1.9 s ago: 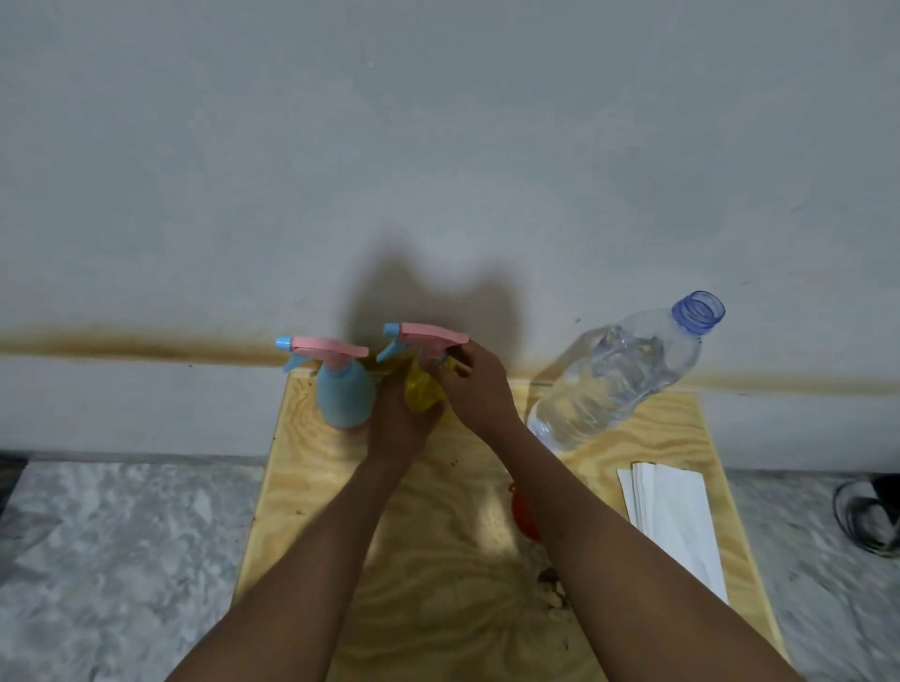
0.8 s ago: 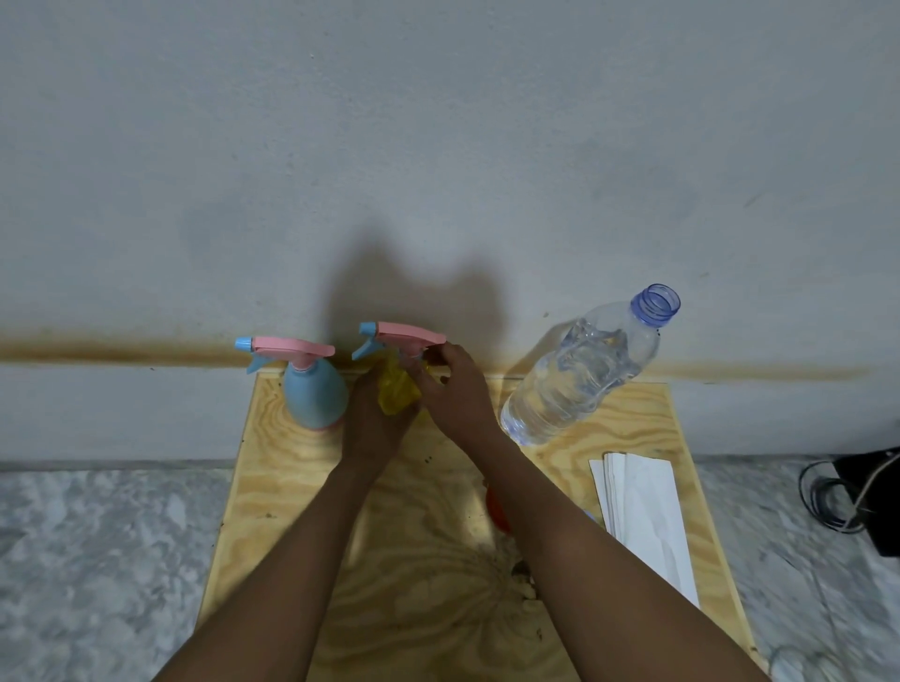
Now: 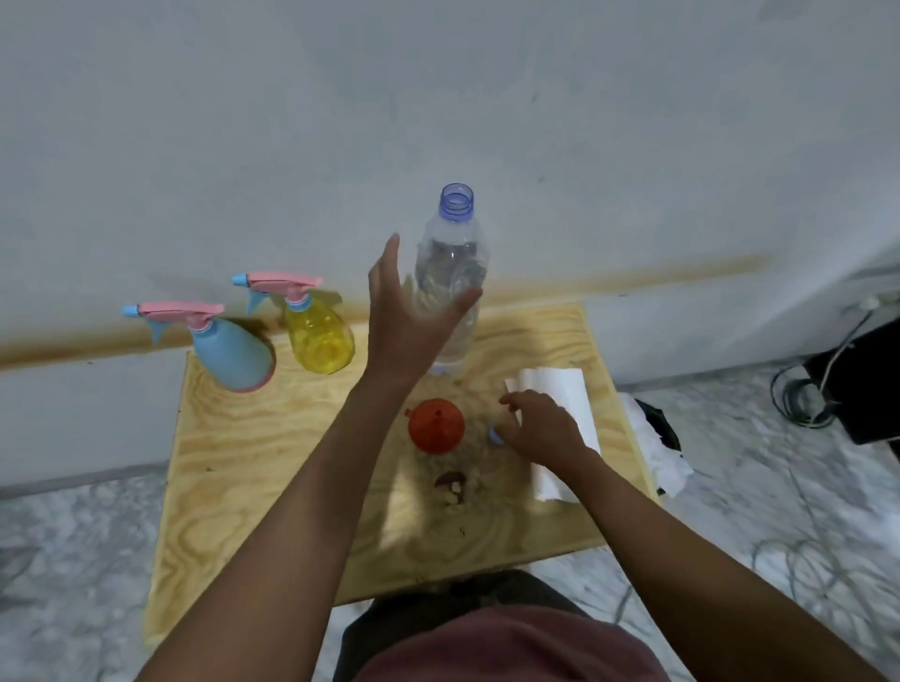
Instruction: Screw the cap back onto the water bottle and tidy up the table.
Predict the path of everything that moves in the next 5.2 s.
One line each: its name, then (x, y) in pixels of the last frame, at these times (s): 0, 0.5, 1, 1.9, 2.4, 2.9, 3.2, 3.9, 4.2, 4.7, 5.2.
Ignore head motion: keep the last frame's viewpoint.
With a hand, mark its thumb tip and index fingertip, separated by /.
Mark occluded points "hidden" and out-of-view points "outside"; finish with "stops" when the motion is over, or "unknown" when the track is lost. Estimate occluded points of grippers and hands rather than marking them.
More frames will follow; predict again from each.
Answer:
clear plastic water bottle: (450, 278) (450, 286) (454, 292) (450, 290) (453, 292) (452, 297) (452, 299) (446, 289) (444, 288) (443, 265) (438, 263)
blue bottle cap: (496, 435) (500, 417) (482, 186) (455, 193) (458, 194) (456, 197) (460, 196) (451, 180) stops
red funnel: (436, 425) (436, 425) (436, 425) (436, 425) (436, 425) (436, 425) (436, 425) (437, 425) (436, 424) (394, 346) (390, 346)
left hand: (477, 293)/(400, 239) (473, 267)/(425, 225) (475, 271)/(428, 225) (470, 268)/(423, 225) (471, 267)/(425, 224) (468, 267)/(431, 231) (469, 269)/(432, 229) (457, 426)/(435, 406) (444, 418)/(436, 408) (387, 338)/(380, 329) (383, 338)/(376, 334)
right hand: (496, 425)/(500, 402) (492, 418)/(494, 404) (474, 201)/(459, 167) (442, 203)/(431, 181) (450, 201)/(432, 173) (429, 195)/(438, 182) (430, 188)/(440, 177) (445, 316)/(453, 264) (444, 311)/(451, 253) (429, 285)/(460, 240) (423, 283)/(456, 236)

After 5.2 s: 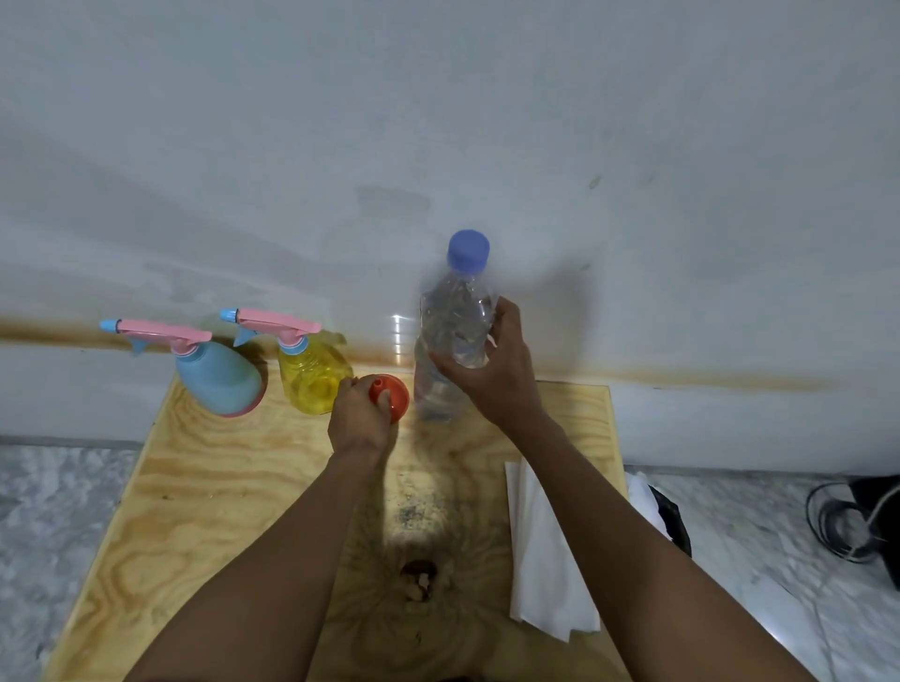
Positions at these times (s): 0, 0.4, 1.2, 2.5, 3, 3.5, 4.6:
white paper tissue: (553, 555) (553, 555) (553, 555) (603, 566) (639, 544) (593, 524) (288, 510)
left hand: (382, 389)/(377, 381) (396, 423)/(365, 388) (470, 577)/(445, 510) (467, 574)/(445, 509) (468, 576)/(446, 509) (510, 504)/(495, 501) (187, 551)/(167, 538)
right hand: (430, 355)/(478, 307) (445, 372)/(505, 307) (544, 584)/(574, 554) (616, 528)/(611, 528) (692, 503)/(684, 502) (630, 501)/(627, 472) (301, 498)/(294, 479)

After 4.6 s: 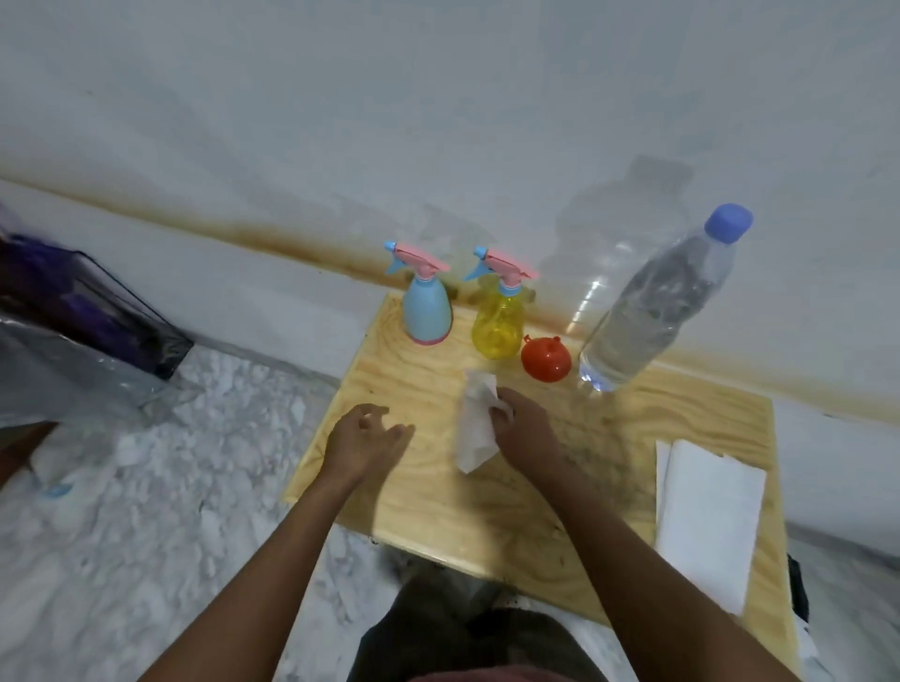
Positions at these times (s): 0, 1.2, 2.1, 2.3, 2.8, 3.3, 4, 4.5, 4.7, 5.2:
white paper tissue: (477, 420) (449, 414) (399, 398) (397, 404) (392, 399) (417, 413) (384, 409) (422, 430) (443, 434) (657, 466)
left hand: (405, 427)/(388, 416) (394, 448)/(363, 390) (394, 448)/(364, 392) (394, 447)/(363, 391) (394, 447)/(364, 392) (395, 447)/(364, 392) (394, 446)/(364, 389) (393, 448)/(363, 391) (398, 433)/(376, 397) (601, 463)/(591, 433)
right hand: (493, 412)/(484, 398) (444, 419)/(446, 396) (394, 412)/(398, 405) (400, 413)/(401, 408) (393, 421)/(382, 406) (418, 421)/(421, 413) (396, 414)/(381, 401) (431, 436)/(420, 421) (459, 432)/(449, 421) (677, 480)/(668, 463)

